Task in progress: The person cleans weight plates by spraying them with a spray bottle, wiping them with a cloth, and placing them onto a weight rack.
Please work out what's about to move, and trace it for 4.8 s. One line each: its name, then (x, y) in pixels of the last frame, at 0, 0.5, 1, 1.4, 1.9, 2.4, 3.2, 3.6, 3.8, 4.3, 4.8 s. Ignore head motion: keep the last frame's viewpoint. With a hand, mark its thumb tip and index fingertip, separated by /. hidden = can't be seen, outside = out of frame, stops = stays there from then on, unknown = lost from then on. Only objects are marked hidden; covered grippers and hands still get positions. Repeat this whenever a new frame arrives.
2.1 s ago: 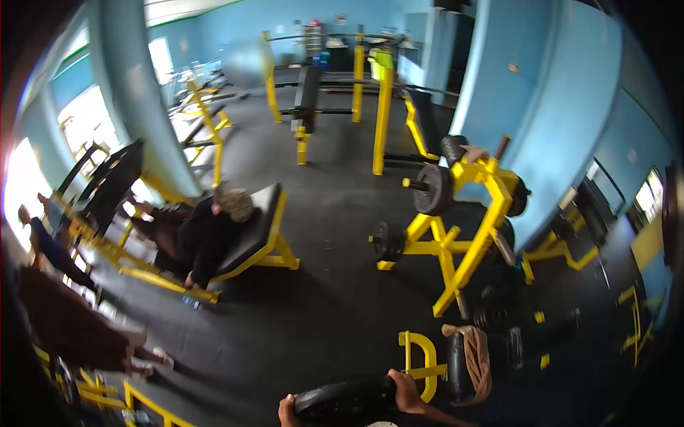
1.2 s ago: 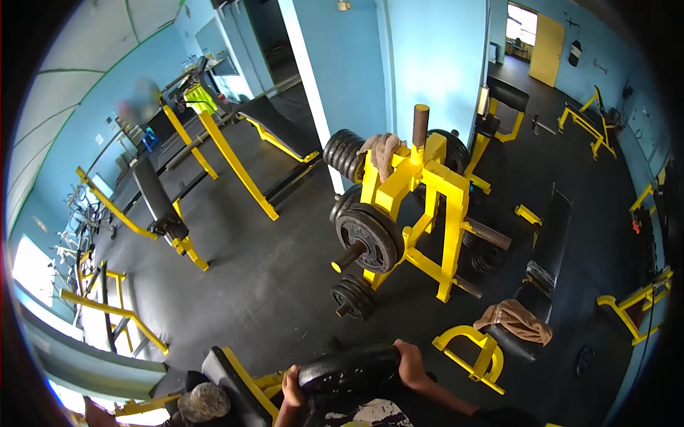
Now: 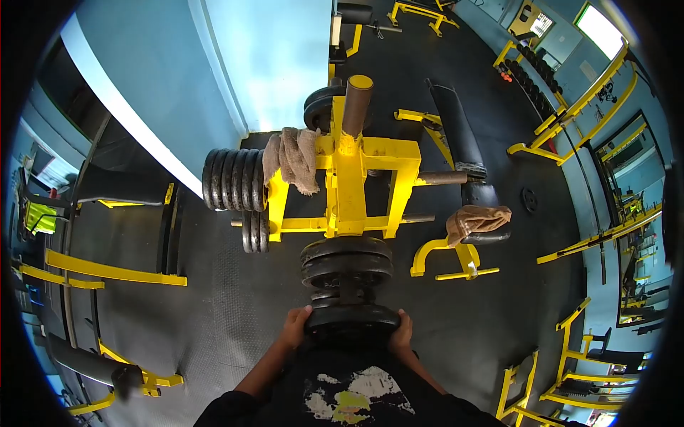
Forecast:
large black weight plate: (351, 321) (352, 313) (351, 311) (348, 308) (347, 284) (346, 285) (370, 290) stops
left hand: (307, 307)/(318, 323) (310, 301)/(315, 316) (310, 301)/(315, 309) (299, 295)/(288, 282) (295, 271)/(287, 261) (292, 273)/(294, 264) (405, 324)/(397, 324) (450, 298)/(443, 297) (460, 289)/(453, 289) (525, 214)/(518, 212) (539, 173)/(533, 172)
right hand: (393, 320)/(397, 309) (395, 306)/(392, 304) (400, 296)/(384, 300) (402, 291)/(407, 276) (399, 268)/(404, 255) (396, 271)/(394, 263) (487, 357)/(486, 357) (522, 314)/(517, 316) (535, 300)/(531, 302) (551, 290)/(550, 291) (561, 192)/(560, 194)

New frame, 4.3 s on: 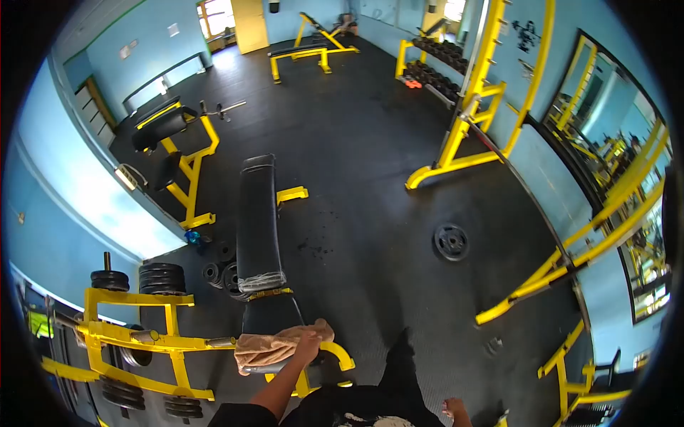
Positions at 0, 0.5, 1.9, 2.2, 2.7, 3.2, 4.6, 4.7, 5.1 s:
left hand: (321, 337)/(315, 333) (347, 261)/(335, 263) (301, 160)/(301, 166) (293, 151)/(295, 156) (237, 134)/(240, 138) (234, 137)/(240, 137) (212, 187)/(216, 189) (214, 196)/(218, 198) (217, 228)/(221, 230)
right hand: (442, 406)/(443, 406) (462, 239)/(461, 243) (280, 94)/(282, 99) (268, 95)/(270, 97) (246, 106)/(247, 108) (197, 130)/(198, 132) (172, 204)/(170, 207) (176, 213)/(173, 216) (190, 235)/(183, 241)

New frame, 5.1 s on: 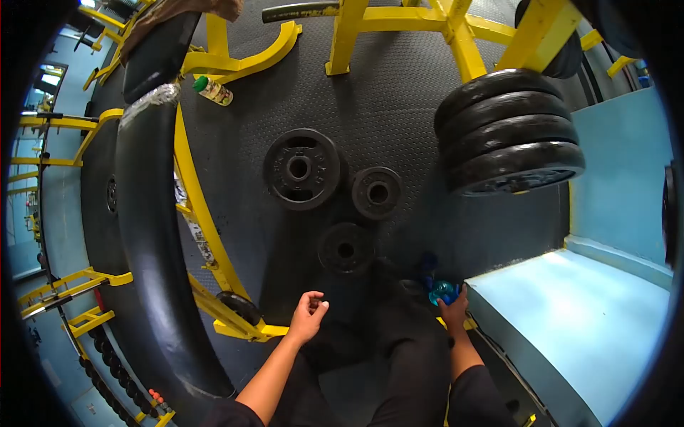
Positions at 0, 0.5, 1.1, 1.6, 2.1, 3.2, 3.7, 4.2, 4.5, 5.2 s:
blue spray bottle: (441, 290) (402, 248) (315, 268) (306, 261) (324, 251) (404, 251) (397, 249) stops
gray and blue cloth: (413, 288) hidden hidden (484, 244) (380, 260) (441, 241) (328, 185) (319, 163) (308, 160) (299, 163)
left hand: (326, 305)/(321, 296) (388, 268)/(382, 242) (307, 269)/(291, 253) (296, 257)/(285, 240) (314, 241)/(307, 229) (400, 260)/(403, 237) (288, 213)/(269, 204) (290, 208)/(270, 202) (287, 208)/(270, 200) (271, 217)/(279, 206)
right hand: (444, 300)/(465, 287) (404, 250)/(414, 233) (433, 247)/(449, 223) (492, 259)/(505, 244) (419, 247)/(421, 224) (481, 243)/(481, 226) (305, 213)/(301, 195) (294, 170)/(297, 144) (265, 179)/(259, 154) (258, 181)/(262, 174)

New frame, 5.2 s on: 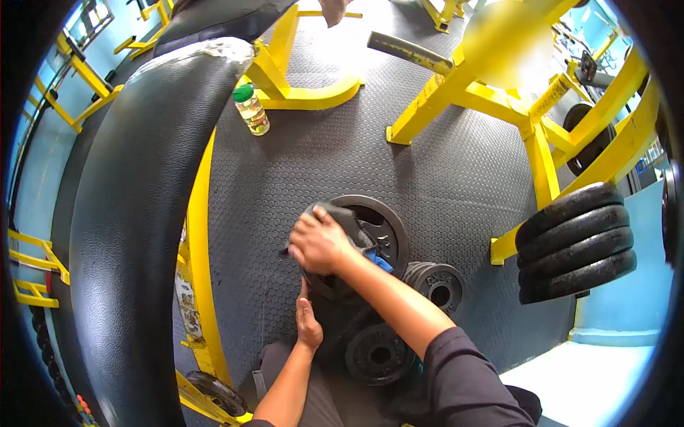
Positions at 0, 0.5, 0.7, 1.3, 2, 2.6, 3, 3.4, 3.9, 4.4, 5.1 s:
black weight plate with grip slots: (356, 241) (356, 241) (356, 241) (356, 241) (355, 249) (362, 281) (328, 251) (329, 274) (320, 277) (321, 274) (378, 283)
gray and blue cloth: (342, 237) (380, 267) (379, 280) (369, 285) (505, 318) (546, 317) (370, 340) (355, 262) (352, 265) (355, 342) (457, 330)
left hand: (296, 301)/(305, 287) (293, 301)/(298, 279) (283, 305)/(286, 280) (310, 317)/(299, 295) (358, 314)/(352, 300) (369, 262)/(382, 290) (308, 262)/(315, 242) (295, 266)/(324, 280) (281, 267)/(314, 279) (292, 273)/(304, 274) (363, 269)/(359, 274)
right hand: (297, 250)/(301, 241) (391, 250)/(414, 235) (355, 298)/(379, 276) (358, 315)/(343, 294) (544, 298)/(536, 288) (576, 288)/(565, 271) (325, 361)/(332, 308) (333, 237)/(345, 212) (327, 243)/(337, 228) (338, 362)/(338, 327) (396, 371)/(397, 353)

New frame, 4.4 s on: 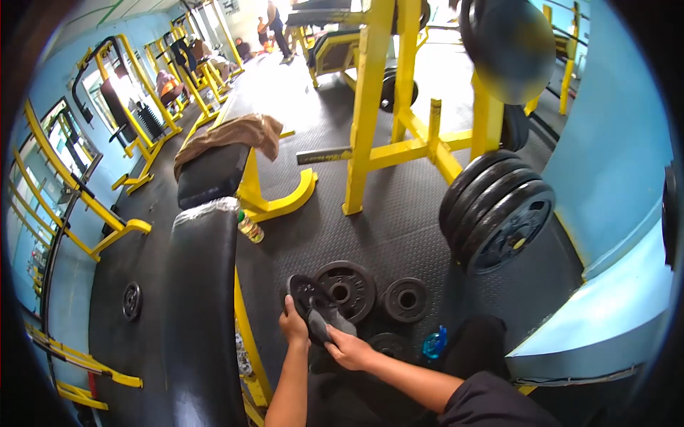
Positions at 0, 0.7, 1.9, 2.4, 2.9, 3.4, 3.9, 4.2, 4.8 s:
black weight plate with grip slots: (311, 303) (334, 292) (253, 50) hidden outside (568, 47) (543, 39) (539, 36) (524, 41)
gray and blue cloth: (330, 325) (375, 334) stops
left hand: (288, 297)/(299, 303) (325, 287)/(325, 291) outside unknown
right hand: (329, 344)/(325, 325) (349, 327)/(355, 324) (396, 100)/(337, 108) unknown

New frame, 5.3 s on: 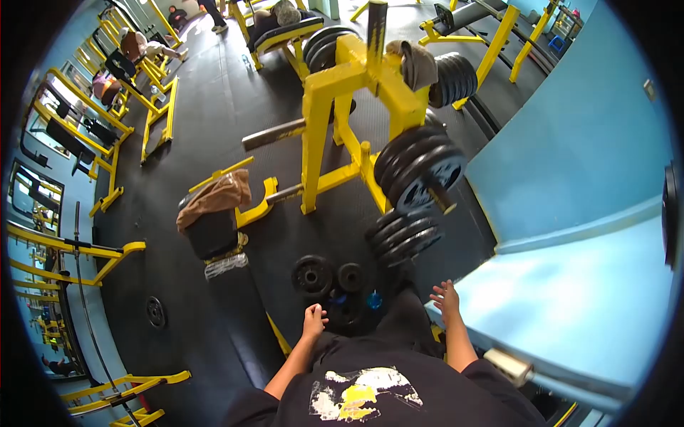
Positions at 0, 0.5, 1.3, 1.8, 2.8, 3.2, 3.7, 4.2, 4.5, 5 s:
blue spray bottle: (374, 301) (374, 301) (374, 301) (372, 300) (317, 308) (318, 314) (329, 315) (330, 312) (334, 314) (329, 289)
gray and blue cloth: (338, 299) (338, 299) (338, 299) (338, 299) (332, 299) (330, 298) (349, 281) (353, 283) (354, 280) (366, 277)
left hand: (318, 305)/(318, 305) (300, 337)/(302, 338) (322, 329)/(315, 324) (332, 303)/(327, 292) (312, 303)/(302, 297) (314, 306)/(308, 301) (324, 304)/(319, 302) (328, 302)/(323, 299) (332, 305)/(327, 301) (333, 286)/(324, 279)
right hand: (449, 280)/(441, 283) (427, 341)/(420, 340) (385, 316)/(389, 308) (369, 302)/(370, 293) (326, 312)/(324, 304) (337, 305)/(338, 302) (363, 272)/(355, 271) (368, 274)/(360, 273) (368, 276)/(363, 272) (374, 276)/(371, 269)

